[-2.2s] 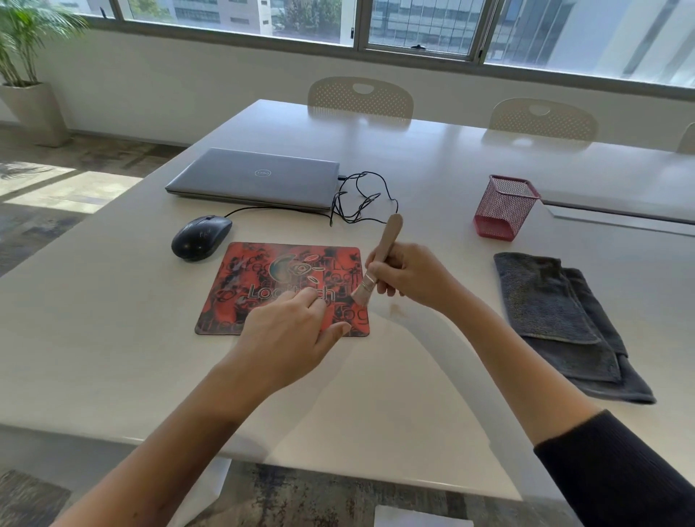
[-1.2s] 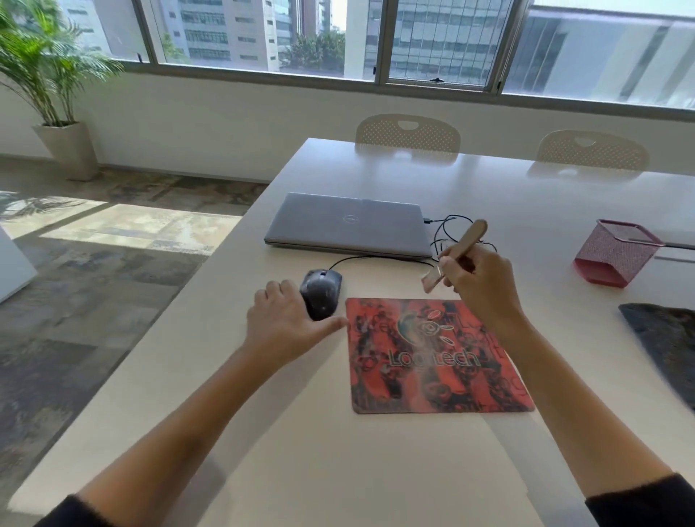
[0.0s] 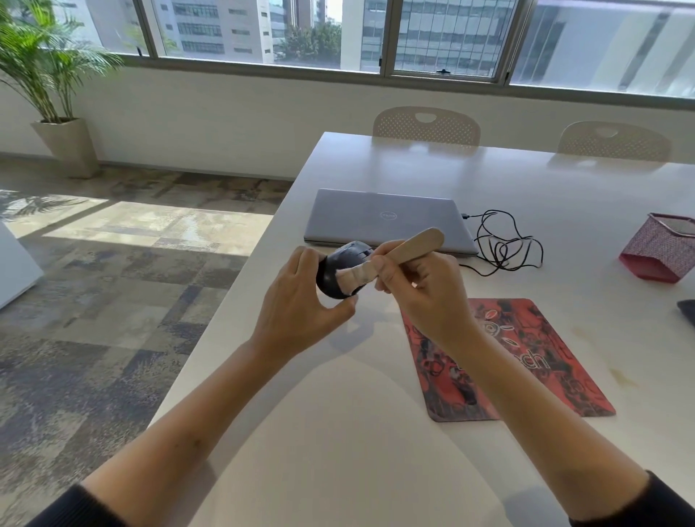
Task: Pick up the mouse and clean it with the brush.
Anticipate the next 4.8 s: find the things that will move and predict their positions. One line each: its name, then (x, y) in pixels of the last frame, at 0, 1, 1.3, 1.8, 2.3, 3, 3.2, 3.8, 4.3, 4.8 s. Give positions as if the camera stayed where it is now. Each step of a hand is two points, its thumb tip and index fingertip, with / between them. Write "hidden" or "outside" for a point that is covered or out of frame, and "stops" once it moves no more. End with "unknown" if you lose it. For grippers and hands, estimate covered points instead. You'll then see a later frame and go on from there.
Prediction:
small wooden-handled brush: (390, 261) (400, 264) (406, 252) (436, 239) (409, 243) (407, 234) (415, 237) (415, 235) (430, 238) (431, 231)
black wired mouse: (343, 268) (340, 258) (345, 261) (342, 258) (340, 259) (343, 257) (343, 257) (343, 253) (335, 244) (335, 246)
left hand: (353, 297)/(325, 272) (351, 283)/(319, 258) (356, 290)/(326, 256) (348, 289)/(325, 251) (347, 290)/(328, 249) (345, 288)/(325, 240) (345, 287)/(325, 241) (344, 286)/(323, 239) (333, 274)/(314, 231) (332, 277)/(316, 232)
right hand: (382, 256)/(375, 257) (394, 255)/(385, 261) (399, 250)/(389, 252) (418, 237)/(406, 243) (402, 238)/(390, 248) (394, 234)/(384, 240) (399, 232)/(392, 241) (405, 231)/(399, 238) (410, 232)/(410, 242) (408, 227)/(405, 234)

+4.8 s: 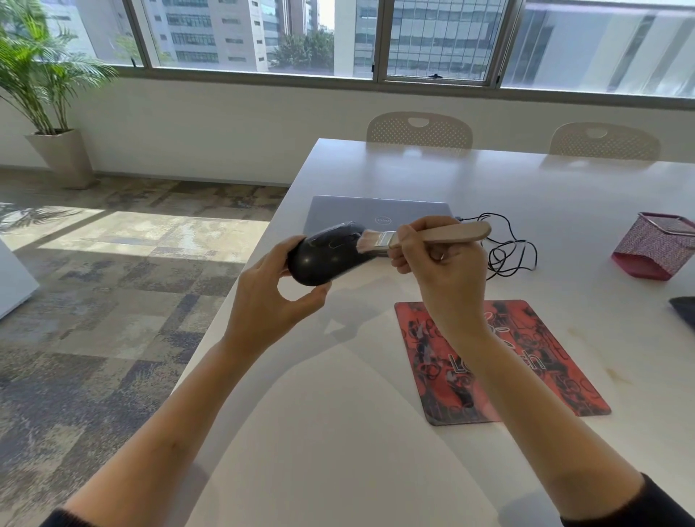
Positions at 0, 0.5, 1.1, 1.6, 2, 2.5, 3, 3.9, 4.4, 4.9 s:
small wooden-handled brush: (424, 236) (423, 242) (420, 242) (420, 247) (412, 250) (423, 257) (436, 254) (398, 288) (361, 297) (359, 278)
black wired mouse: (329, 253) (323, 255) (314, 269) (310, 270) (312, 269) (314, 262) (320, 269) (319, 266) (314, 268) (307, 265)
left hand: (327, 284)/(310, 239) (321, 283)/(305, 239) (306, 298)/(295, 249) (302, 300)/(291, 250) (304, 298)/(292, 248) (307, 292)/(294, 241) (313, 300)/(300, 246) (318, 297)/(299, 246) (318, 290)/(297, 252) (318, 288)/(295, 255)
right hand: (401, 233)/(398, 240) (406, 239)/(401, 247) (404, 239)/(399, 247) (401, 239)/(393, 249) (386, 249)/(381, 254) (404, 251)/(399, 257) (413, 250)/(406, 254) (375, 286)/(371, 280) (348, 290)/(344, 281) (337, 275)/(330, 273)

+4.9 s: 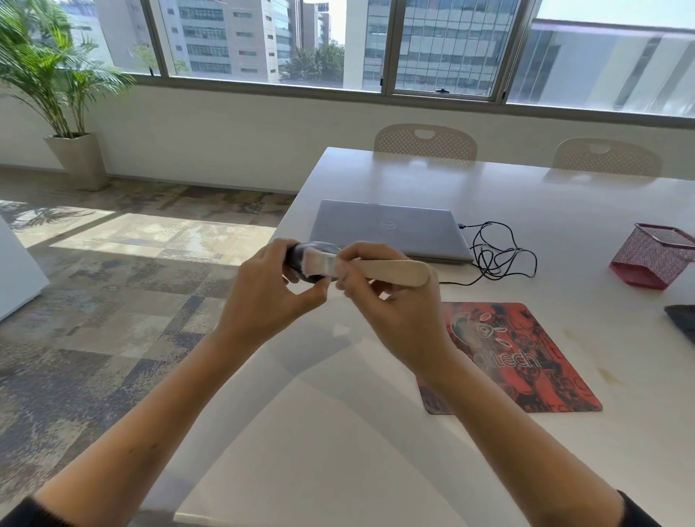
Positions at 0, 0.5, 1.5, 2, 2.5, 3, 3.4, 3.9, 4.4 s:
small wooden-handled brush: (365, 268) (397, 260) (438, 265) (442, 251) (435, 260) (440, 261) (490, 261) (548, 285) (677, 271)
black wired mouse: (316, 260) (328, 254) (338, 248) (335, 263) (324, 273) (329, 273) (369, 272) (405, 295) (427, 299)
left hand: (326, 281)/(305, 250) (339, 276)/(310, 246) (334, 274)/(316, 229) (329, 295)/(316, 237) (316, 306)/(305, 245) (323, 302)/(308, 249) (371, 292)/(355, 255) (414, 309)/(384, 281) (475, 300)/(423, 251)
right hand: (345, 265)/(339, 263) (369, 253)/(364, 256) (416, 259)/(410, 259) (423, 246)/(414, 247) (417, 257)/(410, 260) (419, 261)/(414, 262) (471, 264)/(466, 259) (554, 301)/(534, 274) (668, 275)/(670, 248)

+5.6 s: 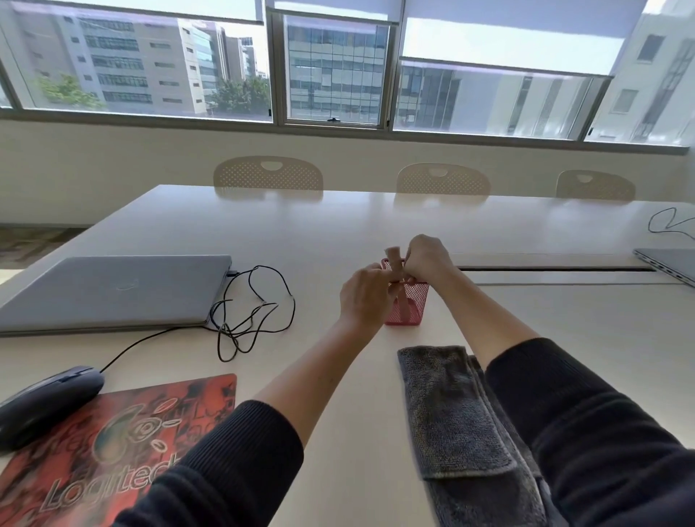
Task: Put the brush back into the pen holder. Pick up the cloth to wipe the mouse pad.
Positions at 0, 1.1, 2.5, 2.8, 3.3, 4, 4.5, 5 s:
black wired mouse: (46, 405) (46, 405) (36, 372) (28, 374) (20, 382) stops
dark grey cloth: (472, 435) (472, 446) outside outside (367, 512) (224, 493) outside outside
left hand: (400, 283)/(404, 278) (424, 378)/(417, 371) (35, 397)/outside (13, 389)/outside (181, 381)/(181, 372) (32, 457)/(50, 435) outside outside
right hand: (408, 276)/(409, 271) (452, 385)/(450, 381) (203, 481)/(194, 471) (199, 476)/(189, 458) (329, 437)/(322, 423) (200, 434)/(207, 389) outside outside

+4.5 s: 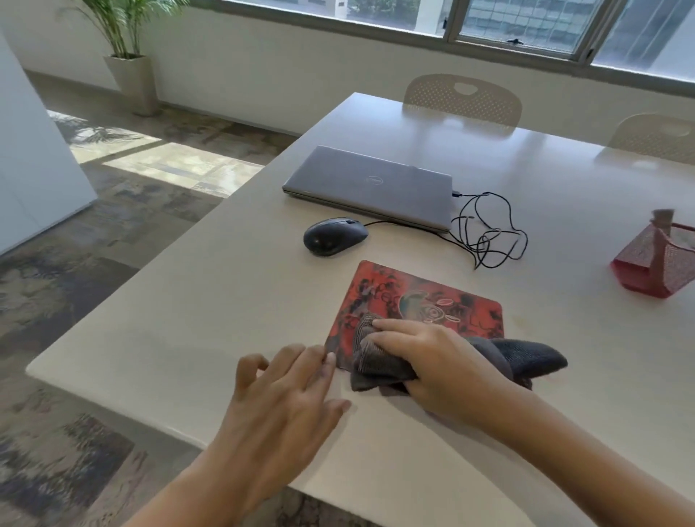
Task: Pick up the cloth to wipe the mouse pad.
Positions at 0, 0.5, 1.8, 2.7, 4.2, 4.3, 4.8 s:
dark grey cloth: (456, 359) (433, 346) (423, 335) (443, 340) (419, 336) (427, 325) (438, 329)
left hand: (341, 404)/(324, 371) (340, 416)/(317, 375) (342, 422)/(315, 378) (344, 421)/(314, 372) (340, 450)/(307, 388) (341, 447)/(307, 388) (376, 432)/(334, 375)
right hand: (391, 382)/(363, 343) (374, 379)/(352, 368) (378, 369)/(348, 355) (394, 374)/(363, 362) (370, 360)/(344, 355) (383, 341)/(354, 335) (392, 348)/(354, 330)

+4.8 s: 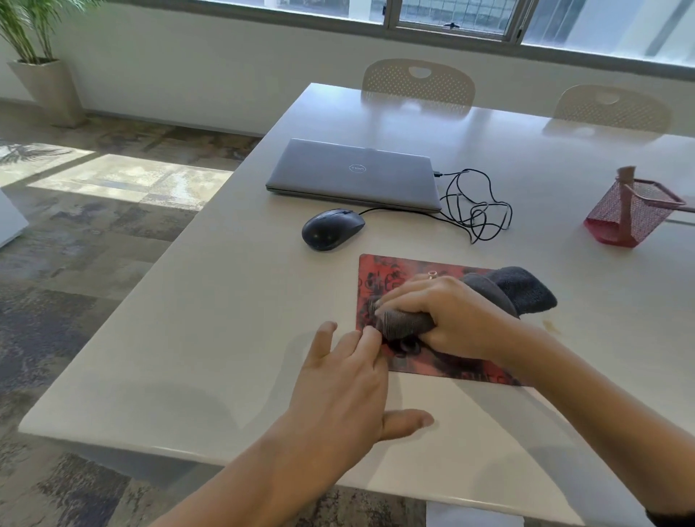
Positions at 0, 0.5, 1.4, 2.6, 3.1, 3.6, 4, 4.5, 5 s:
dark grey cloth: (464, 304) (447, 270) (454, 297) (445, 273) (493, 287) (536, 335) (546, 394) (559, 411) (596, 420)
left hand: (433, 415)/(367, 367) (427, 434)/(366, 372) (411, 438)/(361, 367) (412, 420)/(365, 366) (405, 394)/(369, 353) (389, 413)/(381, 335) (386, 432)/(387, 334) (384, 414)/(386, 328) (381, 412)/(385, 327)
right hand: (419, 331)/(379, 319) (399, 279)/(384, 273) (411, 320)/(382, 314) (395, 273)/(381, 272) (438, 279)/(418, 276) (466, 339)/(436, 325) (446, 388)/(429, 360) (458, 410)/(443, 379) (493, 386)/(480, 368)

